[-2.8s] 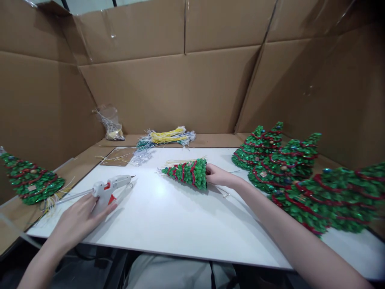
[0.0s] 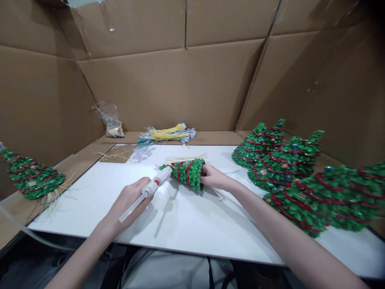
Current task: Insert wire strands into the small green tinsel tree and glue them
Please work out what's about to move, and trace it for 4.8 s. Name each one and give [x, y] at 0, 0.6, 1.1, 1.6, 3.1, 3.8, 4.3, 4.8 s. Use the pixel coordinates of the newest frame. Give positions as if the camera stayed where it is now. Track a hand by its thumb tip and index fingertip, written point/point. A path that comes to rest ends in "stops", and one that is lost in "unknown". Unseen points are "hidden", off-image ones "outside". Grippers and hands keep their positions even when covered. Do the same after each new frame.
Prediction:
white hot glue gun: [154, 185] [153, 185] [154, 186] [154, 185] [154, 186] [154, 186] [129, 181] [112, 177]
right hand: [195, 180]/[185, 173] [196, 180]/[185, 173] [195, 180]/[184, 172] [194, 180]/[184, 172] [194, 180]/[183, 171] [193, 180]/[183, 172] [197, 181]/[189, 178] [200, 180]/[195, 178]

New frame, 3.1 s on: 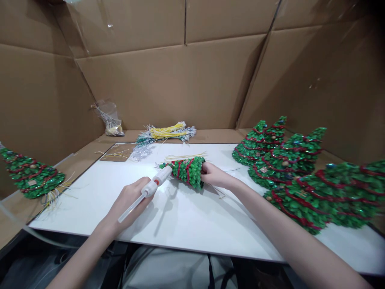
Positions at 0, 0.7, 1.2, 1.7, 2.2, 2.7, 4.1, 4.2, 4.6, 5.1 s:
white hot glue gun: [154, 185] [154, 185] [128, 179] [112, 176] [110, 179] [108, 183] stops
right hand: [194, 178]/[183, 170] [193, 178]/[183, 170] [197, 179]/[189, 177] [201, 179]/[195, 176] [200, 178]/[194, 177] [199, 178]/[191, 175] [198, 177]/[193, 176] [198, 177]/[193, 175] [198, 177]/[192, 175] [199, 178]/[190, 172]

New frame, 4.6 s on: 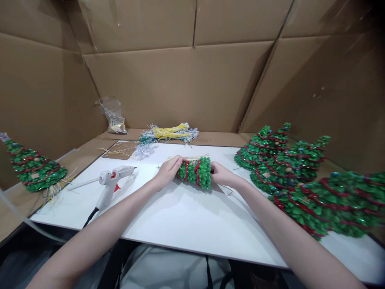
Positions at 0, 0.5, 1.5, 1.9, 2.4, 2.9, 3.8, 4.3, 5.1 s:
left hand: [182, 160]/[189, 162] [182, 160]/[189, 162] [184, 162]/[190, 164] [183, 162]/[189, 164] [184, 162]/[189, 165] [184, 163]/[189, 166] [185, 164]/[190, 165] [180, 167]/[189, 165] [181, 166]/[189, 166]
right hand: [201, 179]/[194, 176] [202, 179]/[193, 173] [203, 179]/[200, 178] stops

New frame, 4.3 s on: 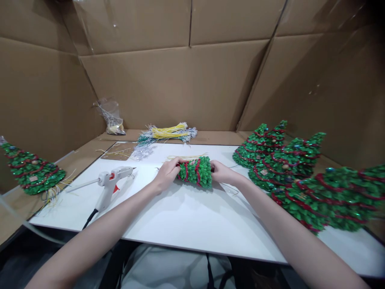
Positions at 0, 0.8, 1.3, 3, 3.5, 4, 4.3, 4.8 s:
right hand: [203, 178]/[201, 178] [206, 177]/[200, 178] [209, 176]/[204, 178] [211, 177]/[207, 178] [208, 169]/[214, 175] [211, 166]/[222, 175] stops

